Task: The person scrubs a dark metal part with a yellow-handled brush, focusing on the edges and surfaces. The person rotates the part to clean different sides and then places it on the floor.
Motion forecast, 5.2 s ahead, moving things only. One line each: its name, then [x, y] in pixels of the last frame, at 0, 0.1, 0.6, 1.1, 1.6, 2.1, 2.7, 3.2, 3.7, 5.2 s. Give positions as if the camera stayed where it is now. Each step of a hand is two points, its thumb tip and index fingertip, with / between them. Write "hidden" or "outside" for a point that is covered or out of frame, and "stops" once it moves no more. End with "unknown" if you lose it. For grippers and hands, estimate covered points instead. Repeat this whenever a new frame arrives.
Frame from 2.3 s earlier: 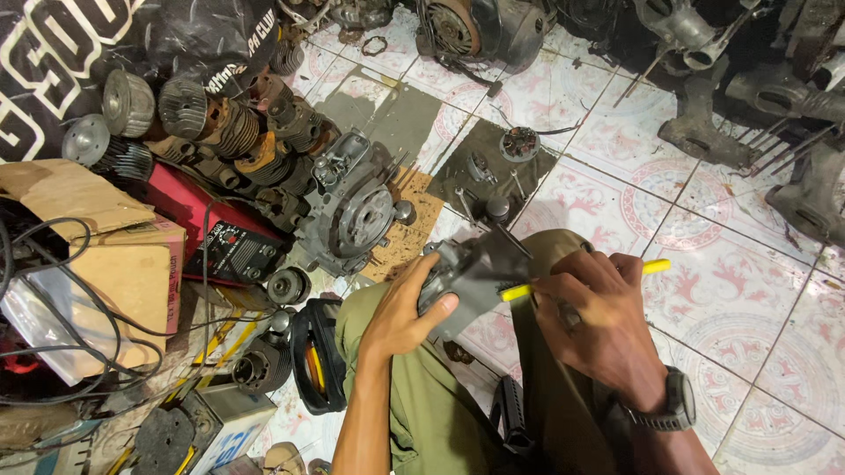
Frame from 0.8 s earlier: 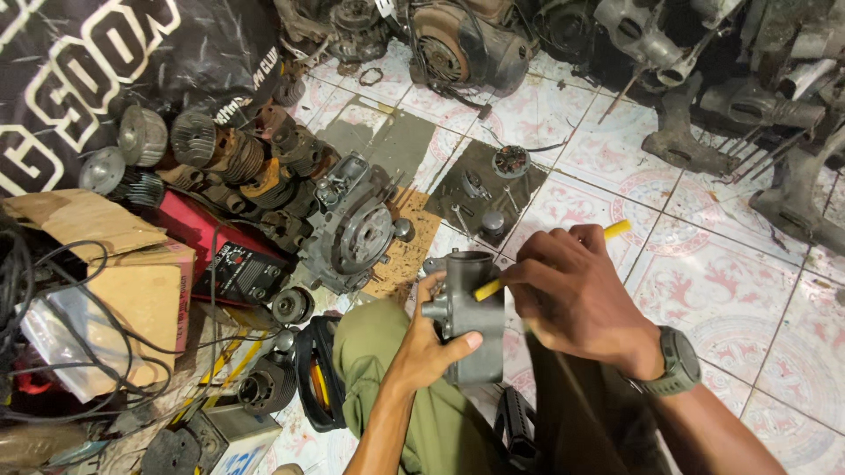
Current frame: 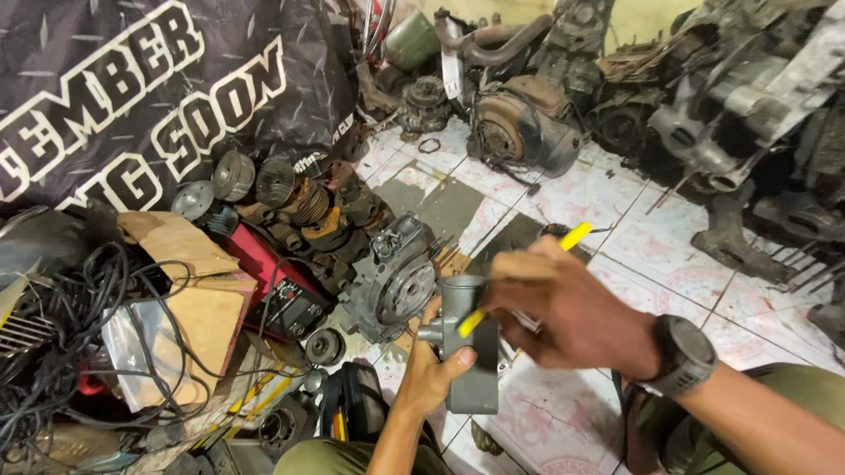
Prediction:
yellow-handled brush: [524, 278] [534, 262] [526, 267] [524, 257] [522, 264] [514, 275] [522, 264] [517, 263] [523, 254] [531, 263]
left hand: [470, 352]/[454, 296] [467, 348]/[448, 291] [459, 343]/[454, 295] [457, 348]/[441, 291] [464, 354]/[446, 293] [482, 356]/[446, 295] [480, 354]/[445, 295] [481, 356]/[446, 295] [485, 351]/[439, 295] [496, 349]/[448, 295]
right hand: [495, 310]/[485, 310] [503, 295]/[489, 295] [488, 296]/[485, 295] [489, 289]/[475, 291] [483, 294]/[481, 292] [481, 304]/[478, 305] [486, 290]/[483, 288] [480, 290]/[481, 288] [491, 279]/[488, 278] [500, 288]/[496, 284]

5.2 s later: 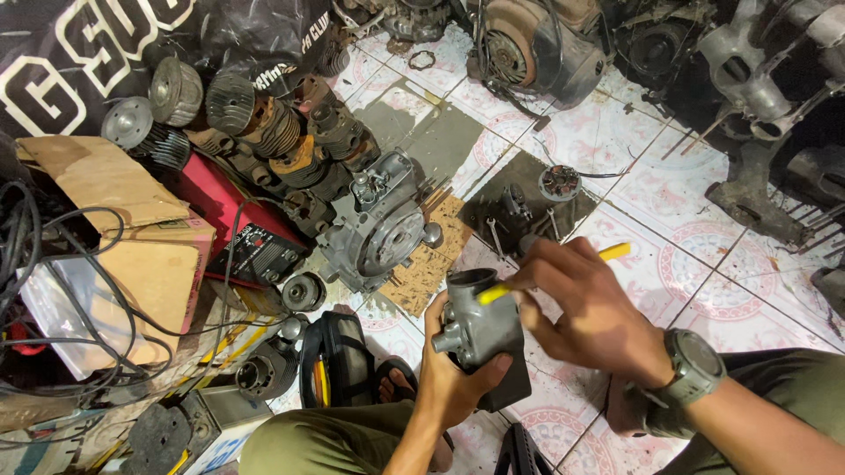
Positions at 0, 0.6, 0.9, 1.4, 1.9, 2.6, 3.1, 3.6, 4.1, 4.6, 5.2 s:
dark gray metal engine housing: [483, 338] [479, 338] [474, 340] [468, 340] [463, 339] [463, 339] [463, 340] [465, 341] [467, 342] [478, 339] [468, 343]
yellow-handled brush: [554, 273] [561, 265] [556, 264] [536, 272] [531, 274] [521, 288] [520, 277] [512, 291] [527, 277] [527, 291] [521, 283]
left hand: [505, 360]/[454, 294] [495, 359]/[447, 292] [492, 359]/[446, 294] [478, 364]/[438, 293] [485, 362]/[423, 300] [467, 365]/[422, 289] [437, 339]/[416, 295] [445, 340]/[422, 292] [428, 343]/[431, 291] [432, 330]/[440, 287] [419, 335]/[436, 292]
right hand: [518, 298]/[514, 292] [522, 288]/[515, 288] [517, 283]/[508, 283] [495, 295]/[498, 293] [491, 295]/[498, 295] [489, 310]/[493, 306] [491, 303]/[486, 296] [487, 320]/[482, 314] [494, 302]/[499, 301] [501, 315]/[494, 316] [491, 308]/[489, 306]

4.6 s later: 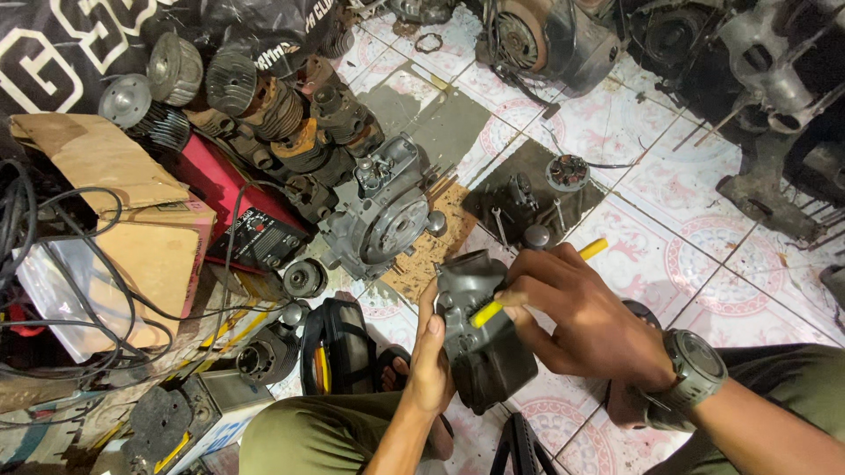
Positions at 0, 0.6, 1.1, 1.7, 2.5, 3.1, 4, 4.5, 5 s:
dark gray metal engine housing: [483, 330] [473, 333] [474, 327] [467, 333] [461, 336] [460, 340] [467, 343] stops
yellow-handled brush: [539, 282] [532, 274] [543, 271] [545, 266] [536, 262] [532, 269] [537, 278] [539, 262] [536, 271]
left hand: [437, 319]/[445, 276] [424, 325]/[441, 281] [441, 330]/[428, 285] [464, 345]/[426, 288] [419, 311]/[411, 287] [416, 307]/[418, 283] [422, 309]/[421, 285] [408, 311]/[408, 295] [412, 311]/[413, 297]
right hand: [511, 307]/[503, 307] [500, 299]/[498, 297] [512, 296]/[514, 294] [518, 288]/[507, 289] [512, 295]/[506, 288] [503, 303]/[495, 291] [501, 302]/[504, 302] [510, 290]/[506, 289] [510, 306]/[498, 300]

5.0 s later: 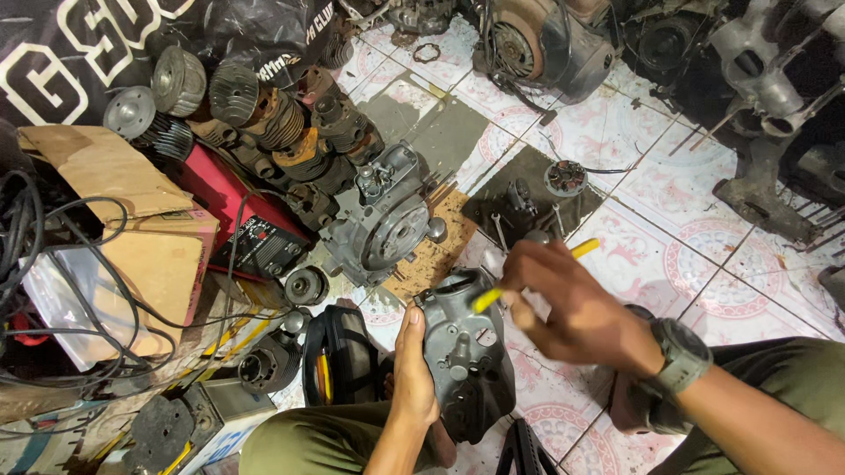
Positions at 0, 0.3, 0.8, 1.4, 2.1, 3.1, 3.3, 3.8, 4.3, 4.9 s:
yellow-handled brush: [536, 274] [543, 265] [538, 272] [551, 268] [549, 270] [548, 277] [558, 268] [555, 266] [544, 280] [556, 264]
left hand: [414, 317]/[415, 303] [412, 316]/[412, 305] [426, 314]/[436, 294] [428, 314]/[436, 293] [428, 317]/[431, 292] [439, 318]/[435, 292] [434, 319]/[430, 292] [431, 318]/[432, 292] [432, 317]/[438, 294] [422, 318]/[425, 292]
right hand: [511, 309]/[500, 304] [518, 294]/[513, 295] [511, 297]/[502, 292] [519, 288]/[513, 284] [509, 289]/[507, 288] [509, 292]/[506, 296] [520, 283]/[510, 287] [519, 285]/[514, 286] [504, 306]/[507, 303] [520, 288]/[510, 286]

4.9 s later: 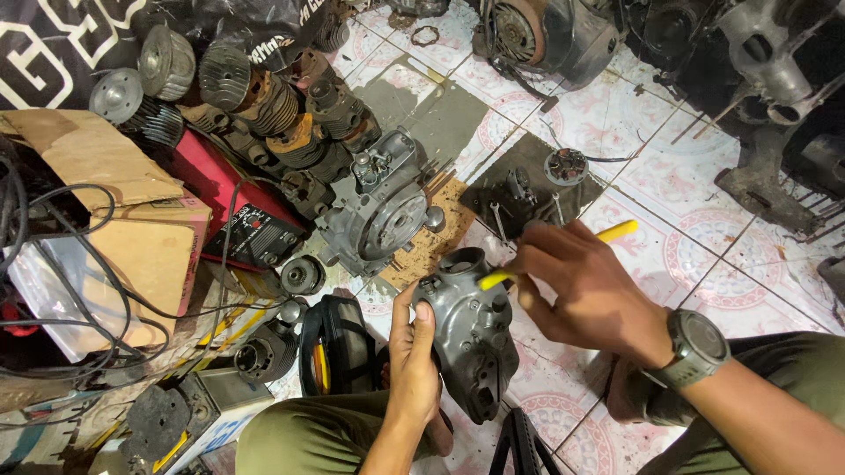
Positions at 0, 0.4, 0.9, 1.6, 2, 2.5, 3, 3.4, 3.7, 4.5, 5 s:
yellow-handled brush: [558, 255] [560, 256] [548, 263] [562, 257] [558, 265] [559, 264] [553, 264] [551, 264] [555, 269] [544, 275] [543, 278]
right hand: [521, 279]/[510, 277] [521, 277]/[519, 280] [505, 284]/[506, 290] [523, 277]/[525, 284] [522, 285]/[519, 295] [515, 290]/[521, 294] [509, 284]/[515, 295] [507, 287]/[510, 289] [506, 294]/[508, 294] [502, 300]/[508, 310] [509, 312]/[507, 317]

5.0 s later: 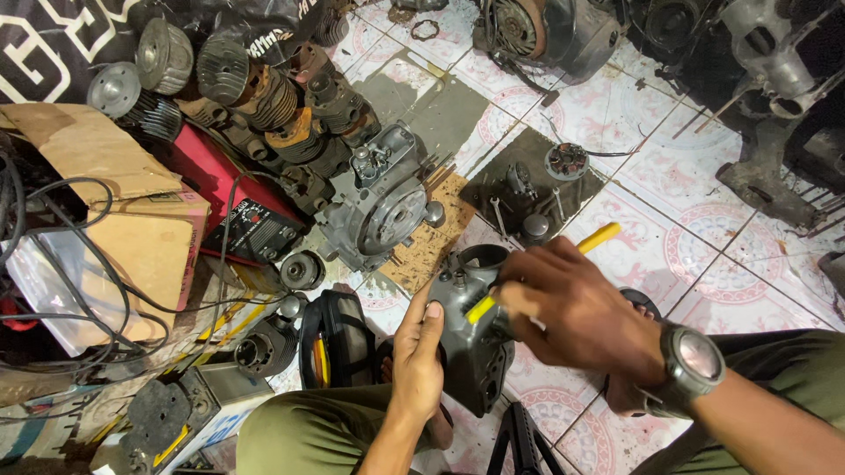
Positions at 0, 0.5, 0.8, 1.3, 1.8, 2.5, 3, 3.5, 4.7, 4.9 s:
dark gray metal engine housing: [473, 329] [474, 328] [471, 329] [470, 324] [467, 316] [453, 300] [449, 296] [476, 266] [501, 238] [506, 240]
yellow-handled brush: [543, 272] [548, 265] [538, 272] [543, 267] [535, 273] [532, 275] [527, 288] [566, 267] [600, 237] [604, 238]
left hand: [435, 307]/[436, 273] [433, 307]/[437, 275] [433, 308]/[437, 275] [434, 308]/[453, 294] [437, 311]/[452, 312] [430, 318]/[444, 310] [430, 318]/[444, 308] [455, 285]/[468, 283] [483, 254]/[496, 236] [486, 256]/[497, 238]
right hand: [509, 306]/[506, 311] [508, 292]/[510, 298] [505, 307]/[500, 314] [507, 292]/[504, 298] [495, 301]/[498, 308] [493, 296]/[503, 299] [486, 301]/[495, 307] [528, 278]/[522, 274] [558, 251]/[561, 249] [563, 250]/[564, 249]

